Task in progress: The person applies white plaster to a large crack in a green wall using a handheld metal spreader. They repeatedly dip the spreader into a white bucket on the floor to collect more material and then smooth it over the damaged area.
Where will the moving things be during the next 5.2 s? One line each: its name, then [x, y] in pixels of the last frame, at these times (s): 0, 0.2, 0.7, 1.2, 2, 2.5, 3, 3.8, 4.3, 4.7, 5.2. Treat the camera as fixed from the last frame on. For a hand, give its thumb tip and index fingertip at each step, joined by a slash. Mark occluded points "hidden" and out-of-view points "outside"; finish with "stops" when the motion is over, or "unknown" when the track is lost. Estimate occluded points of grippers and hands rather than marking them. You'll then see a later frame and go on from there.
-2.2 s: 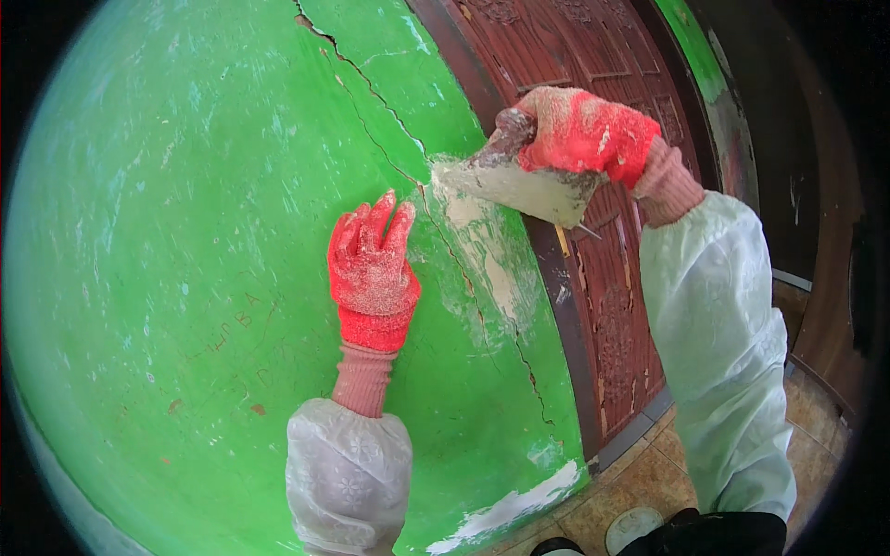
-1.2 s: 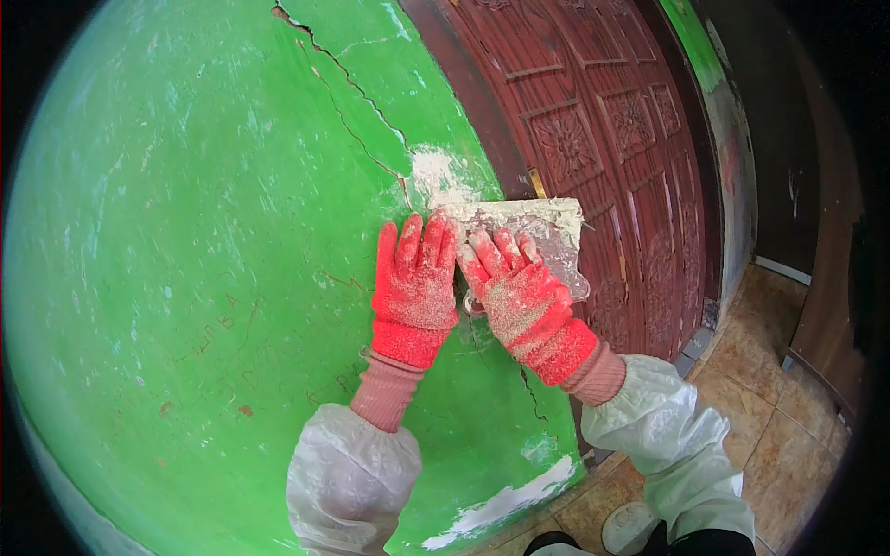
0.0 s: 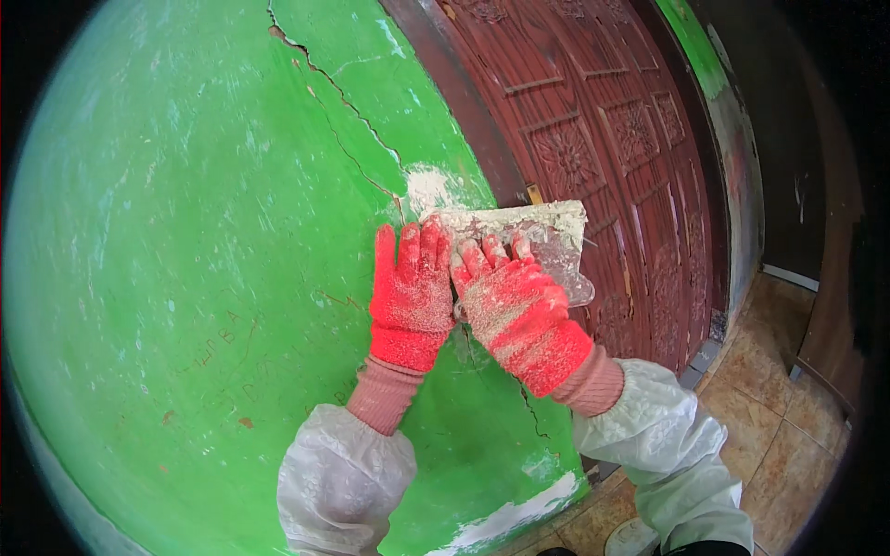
plaster-covered metal spreader: [523, 243] [525, 250] [532, 254] [513, 262] [524, 250] [517, 199] [528, 194] [502, 179] [502, 180] [532, 290] [529, 332]
left hand: [409, 267]/[406, 227] [385, 259]/[386, 220] [437, 293]/[448, 253] [398, 306]/[409, 251] [424, 303]/[438, 250] [423, 257]/[442, 207] [440, 254]/[417, 198] [351, 279]/[352, 208] [343, 285]/[346, 224] [344, 287]/[352, 228] [347, 284]/[356, 227]
right hand: [472, 296]/[466, 257] [466, 297]/[464, 256] [480, 310]/[476, 272] [481, 329]/[461, 284] [483, 301]/[474, 257] [474, 262]/[460, 227] [480, 265]/[470, 229] [482, 252]/[451, 213] [454, 239]/[450, 231] [519, 328]/[505, 313] [560, 340]/[523, 318]

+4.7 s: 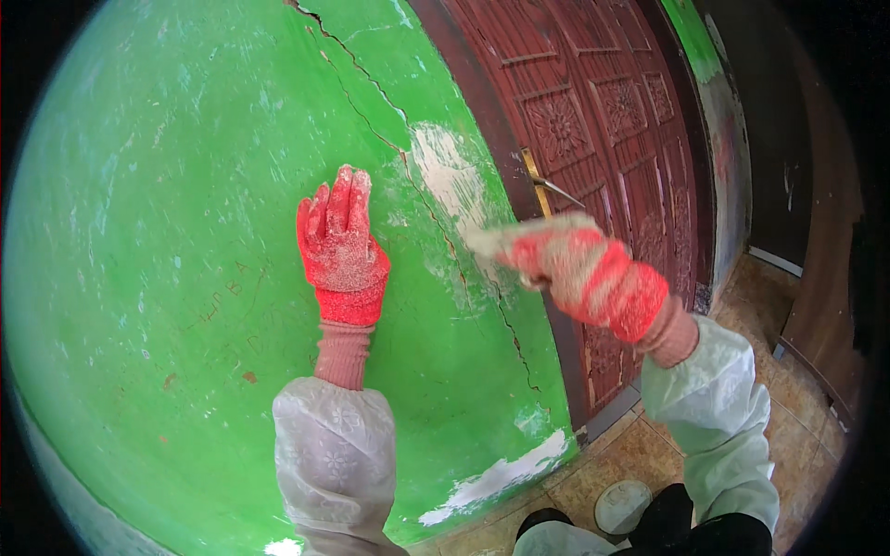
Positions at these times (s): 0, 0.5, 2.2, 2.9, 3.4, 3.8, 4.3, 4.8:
plaster-covered metal spreader: [531, 238] [527, 277] [509, 147] [549, 328] [527, 298] [532, 313] [529, 263] [524, 214]
right hand: [519, 272]/[505, 259] [557, 285]/[522, 264] [503, 172]/[471, 156] [565, 330]/[553, 293] [512, 341]/[513, 294] [514, 341]/[503, 299] [487, 290]/[481, 248] [486, 247]/[474, 209]

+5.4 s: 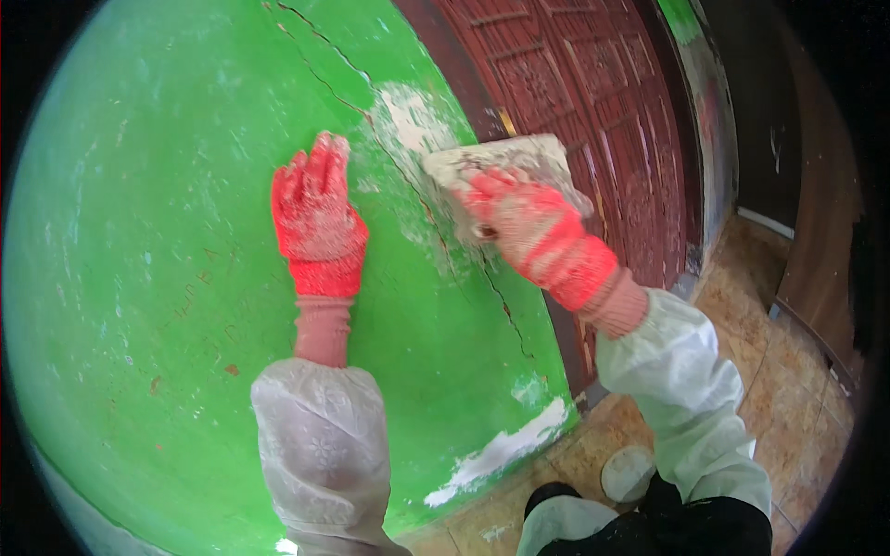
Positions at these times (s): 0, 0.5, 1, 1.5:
plaster-covered metal spreader: [506, 175] [556, 280] [538, 350] [528, 352]
left hand: [333, 200]/[344, 140] [322, 201]/[338, 140] [323, 192]/[350, 139] [404, 332]/[419, 312]
right hand: [479, 230]/[465, 199] [562, 324]/[539, 291] [560, 360]/[555, 325] [524, 368]/[512, 342]

